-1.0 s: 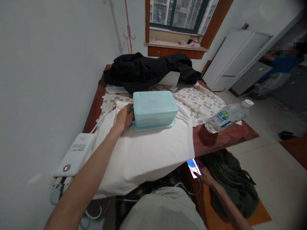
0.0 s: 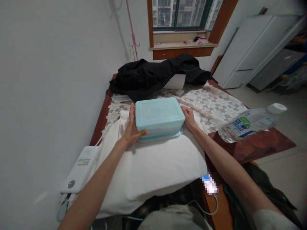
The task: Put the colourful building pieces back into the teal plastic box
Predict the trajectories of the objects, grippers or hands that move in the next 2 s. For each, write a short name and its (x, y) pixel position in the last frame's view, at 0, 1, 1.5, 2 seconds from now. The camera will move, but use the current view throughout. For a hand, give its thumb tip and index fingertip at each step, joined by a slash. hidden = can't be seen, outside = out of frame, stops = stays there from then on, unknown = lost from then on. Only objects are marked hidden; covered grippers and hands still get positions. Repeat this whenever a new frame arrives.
teal plastic box: (159, 119) (157, 118) (152, 115) (151, 114)
right hand: (181, 106)/(183, 115) (165, 154)/(147, 158) (161, 154)/(143, 147) (160, 145)/(147, 143)

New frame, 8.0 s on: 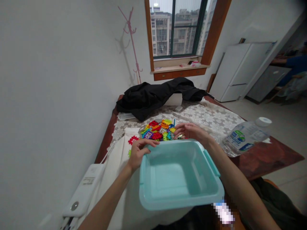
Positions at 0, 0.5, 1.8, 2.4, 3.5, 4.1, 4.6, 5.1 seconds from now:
bunch of blue, yellow and grey building pieces: hidden (181, 132) (178, 133) (181, 128) (178, 178) (173, 179) stops
right hand: (181, 125)/(176, 128) (175, 138)/(172, 127) (173, 136)/(171, 130) (178, 126)/(178, 127) (165, 180)/(171, 176) (263, 173)/(238, 172) (216, 207)/(223, 196) (216, 202)/(219, 192)

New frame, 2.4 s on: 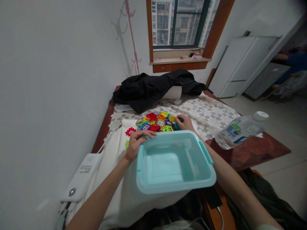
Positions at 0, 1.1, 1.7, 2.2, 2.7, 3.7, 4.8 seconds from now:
teal plastic box: (173, 161) (173, 163) (173, 161) (173, 161) (173, 161) (173, 161) (172, 176)
bunch of blue, yellow and grey building pieces: (178, 121) (174, 167) (169, 168) stops
right hand: (176, 119)/(175, 121) (161, 169)/(167, 166) (257, 163)/(233, 162) (206, 194)/(214, 184) (207, 190)/(210, 181) (206, 191)/(208, 181) unknown

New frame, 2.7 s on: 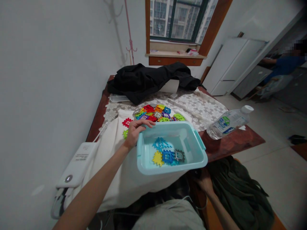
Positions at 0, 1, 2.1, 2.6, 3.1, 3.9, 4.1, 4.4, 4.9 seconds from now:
teal plastic box: (170, 148) (170, 148) (169, 160) (165, 161) (165, 161) (165, 154) (165, 152) (164, 150) (164, 153)
bunch of red, green and purple building pieces: hidden hidden hidden hidden (182, 127) (180, 124) (179, 122) (180, 116) (175, 114)
left hand: (146, 129)/(152, 128) (146, 130)/(151, 127) (146, 134)/(153, 131) (142, 139)/(156, 130) (143, 140)/(157, 132) stops

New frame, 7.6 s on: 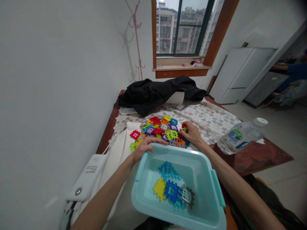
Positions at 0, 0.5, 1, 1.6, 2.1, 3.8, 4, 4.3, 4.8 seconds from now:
teal plastic box: (177, 185) (177, 185) (176, 181) (175, 180) (174, 175) (173, 166) (164, 167) (169, 165) (171, 166)
bunch of red, green and purple building pieces: (184, 130) (189, 128) (195, 128) (164, 192) (161, 171) stops
bunch of orange, green and grey building pieces: hidden hidden hidden hidden hidden (185, 151) (182, 176) (171, 173) (172, 173)
right hand: (181, 130)/(182, 126) (187, 125)/(189, 123) (190, 124)/(192, 120) (165, 213)/(156, 198) (163, 134)/(158, 128) (186, 155)/(167, 143) (186, 178)/(167, 173) (172, 181)/(162, 181) unknown

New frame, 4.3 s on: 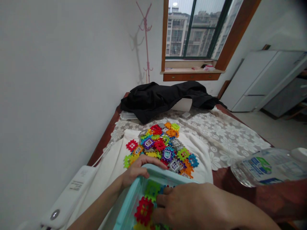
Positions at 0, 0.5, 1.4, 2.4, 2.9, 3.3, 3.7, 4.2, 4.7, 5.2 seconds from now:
teal plastic box: (166, 201) (168, 202) (171, 201) (171, 202) (171, 201) (171, 202) (171, 202) (171, 201) (171, 203) (168, 202)
bunch of orange, green and grey building pieces: (168, 208) (169, 210) (172, 214) (172, 214) (172, 214) (172, 214) (172, 214) (172, 214) (172, 214) hidden
bunch of blue and teal building pieces: (167, 155) (167, 155) (169, 152) (168, 152) (166, 151) (166, 151) (165, 150) (169, 146) (176, 156) (166, 209)

